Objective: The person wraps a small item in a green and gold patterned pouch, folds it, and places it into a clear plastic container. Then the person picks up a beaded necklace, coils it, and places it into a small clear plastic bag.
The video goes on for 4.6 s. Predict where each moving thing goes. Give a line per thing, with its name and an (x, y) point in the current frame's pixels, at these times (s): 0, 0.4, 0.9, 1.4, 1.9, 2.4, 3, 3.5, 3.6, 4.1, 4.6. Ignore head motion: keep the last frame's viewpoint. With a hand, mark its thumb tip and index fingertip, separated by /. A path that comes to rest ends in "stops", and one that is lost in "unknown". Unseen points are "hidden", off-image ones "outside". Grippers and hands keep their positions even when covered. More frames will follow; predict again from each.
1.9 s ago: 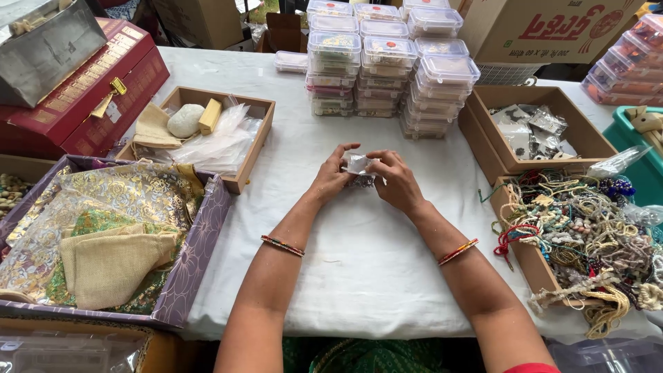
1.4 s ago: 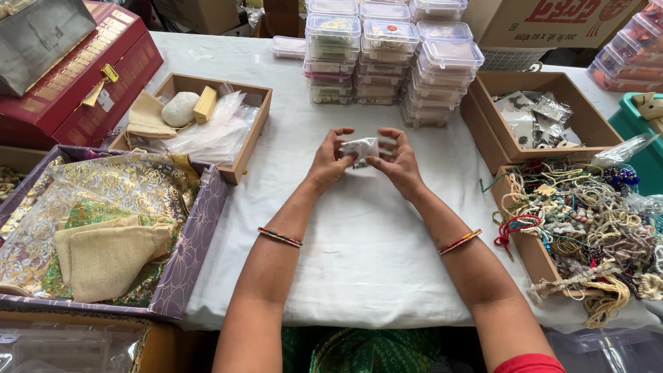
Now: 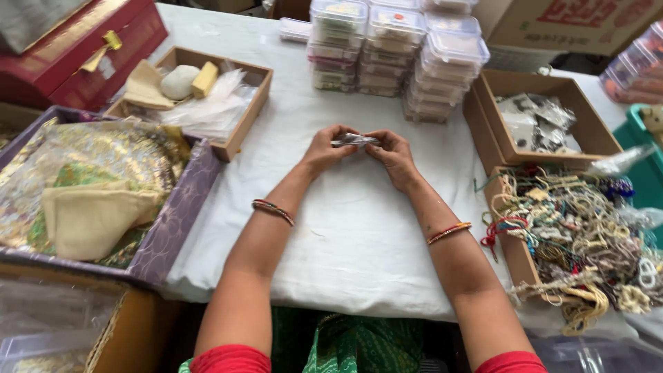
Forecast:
small clear plastic packet of beads: (355, 140) (356, 141) (357, 139) (368, 136) (382, 129) (379, 129) (379, 139) (374, 148) (372, 144) (374, 133) (367, 139)
left hand: (356, 148)/(357, 135) (358, 148)/(357, 134) (356, 145)/(356, 133) (364, 143)/(365, 131) (375, 134)/(378, 125) (374, 132)/(377, 123) (371, 139)/(369, 133) (364, 143)/(359, 142) (365, 142)/(364, 140) (363, 134)/(363, 129) (357, 131)/(350, 124)
right hand: (367, 146)/(365, 136) (370, 142)/(366, 130) (370, 142)/(365, 132) (377, 141)/(374, 127) (386, 132)/(383, 119) (389, 134)/(384, 120) (391, 134)/(387, 124) (393, 134)/(386, 131) (393, 134)/(385, 134) (387, 130)/(384, 125) (381, 131)/(381, 128)

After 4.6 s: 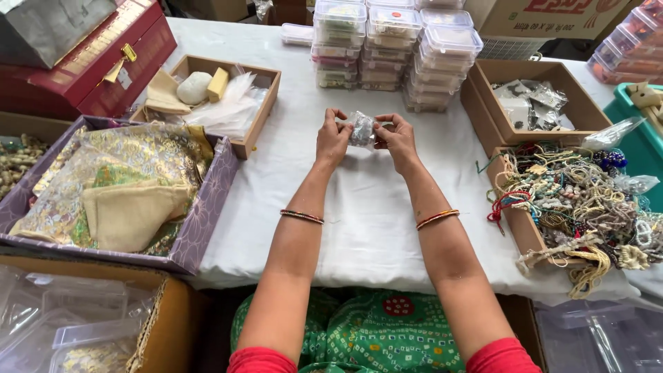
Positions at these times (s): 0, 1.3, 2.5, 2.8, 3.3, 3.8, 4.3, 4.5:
small clear plastic packet of beads: (362, 131) (363, 138) (369, 137) (381, 122) (414, 117) (406, 115) (378, 136) (373, 137)
green and gold patterned pouch: (126, 184) (126, 184) (135, 118) (300, 98) (355, 137) (359, 117) (349, 129) (346, 126)
left hand: (352, 123)/(344, 117) (352, 127)/(344, 113) (105, 58)/(93, 42) (305, 58)/(298, 39) (349, 111)/(350, 111) (366, 144)/(362, 141) (351, 126)/(347, 131) (357, 130)/(351, 129)
right hand: (375, 122)/(375, 119) (377, 134)/(370, 126) (381, 132)/(378, 123) (393, 126)/(392, 116) (425, 123)/(428, 116) (419, 119)/(420, 111) (386, 130)/(382, 124) (384, 131)/(378, 130)

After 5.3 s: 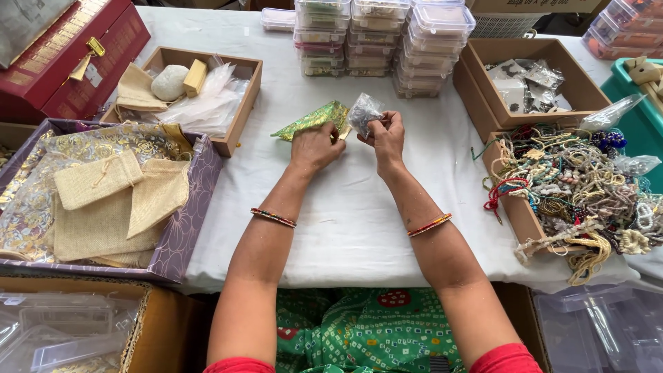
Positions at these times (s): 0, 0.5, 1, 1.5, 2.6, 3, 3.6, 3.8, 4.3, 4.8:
small clear plastic packet of beads: (364, 114) (351, 107) (341, 119) (359, 132) hidden hidden hidden hidden hidden hidden
green and gold patterned pouch: (314, 123) (312, 124) (323, 110) (328, 118) (319, 112) (315, 112) (308, 117) (306, 121) (312, 119) (312, 120)
left hand: (340, 143)/(333, 138) (328, 128)/(328, 124) (317, 136)/(327, 108) (340, 147)/(358, 127) (333, 124)/(339, 119) (332, 134)/(344, 125) (314, 144)/(326, 128) (315, 144)/(325, 126) (309, 147)/(321, 129) (315, 130)/(321, 125)
right hand: (371, 121)/(378, 114) (357, 125)/(368, 119) (349, 129)/(356, 124) (352, 133)/(368, 129) (332, 156)/(333, 128) (330, 161)/(329, 134) (325, 175)/(324, 146) (322, 161)/(319, 137) (322, 156)/(319, 139) (316, 164)/(315, 146)

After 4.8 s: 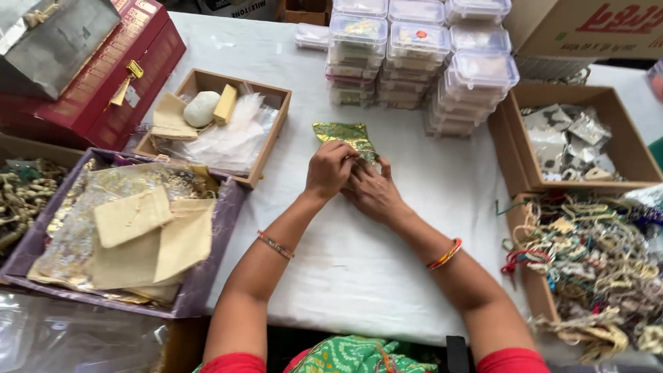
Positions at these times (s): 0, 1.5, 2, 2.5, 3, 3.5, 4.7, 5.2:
green and gold patterned pouch: (345, 142) (346, 144) (341, 150) (371, 153) (354, 148) (357, 149) (357, 156) (353, 161)
left hand: (348, 156)/(354, 151) (348, 159)/(347, 158) (332, 151)/(336, 160) (341, 158)/(357, 143) (339, 146)/(339, 135) (339, 145)/(338, 137) (333, 139)/(341, 143) (334, 142)/(344, 148)
right hand: (346, 188)/(346, 170) (340, 179)/(341, 167) (342, 179)/(342, 151) (387, 129)/(394, 123) (391, 135)/(404, 132) (391, 140)/(392, 144) (373, 163)/(369, 150) (359, 172)/(360, 163)

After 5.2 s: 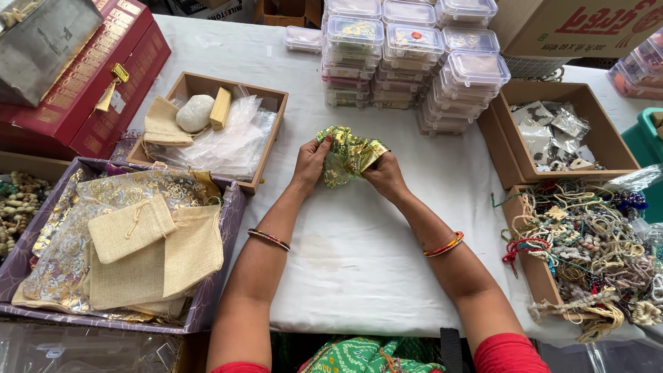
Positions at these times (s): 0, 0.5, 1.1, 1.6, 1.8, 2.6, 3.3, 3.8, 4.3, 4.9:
green and gold patterned pouch: (349, 155) (348, 156) (347, 157) (360, 142) (358, 143) (361, 144) (360, 156) (360, 157) (359, 160) (359, 165)
left hand: (330, 137)/(340, 143) (328, 135)/(337, 146) (324, 133)/(336, 142) (340, 146)/(339, 145) (339, 146)/(337, 146) (332, 141)/(339, 141) (338, 141)/(346, 148) (336, 140)/(343, 151) (338, 137)/(345, 138) (343, 151)/(344, 152)
right hand: (355, 166)/(355, 158) (359, 168)/(356, 156) (354, 172)/(352, 154) (371, 158)/(368, 147) (370, 156)/(366, 150) (370, 163)/(367, 150) (362, 167)/(362, 153) (363, 168)/(362, 153) (363, 167)/(360, 152) (367, 171)/(361, 157)

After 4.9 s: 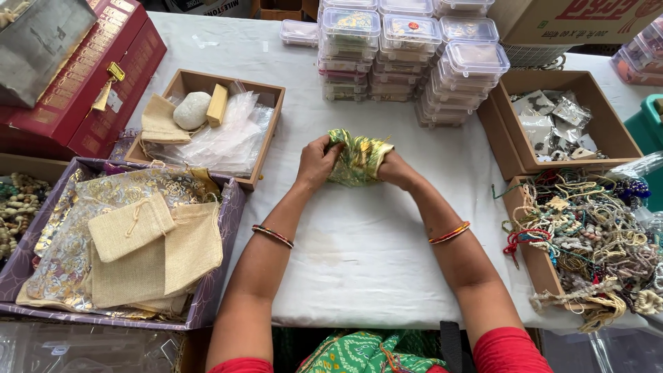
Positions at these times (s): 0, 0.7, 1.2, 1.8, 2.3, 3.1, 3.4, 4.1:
left hand: (341, 145)/(342, 145) (328, 138)/(332, 137) (333, 151)/(325, 154) (320, 158)/(323, 152) (326, 153)/(332, 157) (334, 179)/(333, 167) (338, 175)/(345, 156) (358, 178)/(356, 168)
right hand: (365, 165)/(359, 151) (381, 144)/(384, 119) (376, 149)/(384, 123) (386, 155)/(373, 148) (390, 162)/(379, 160) (377, 158)/(387, 150) (390, 142)/(394, 136) (361, 152)/(358, 142)

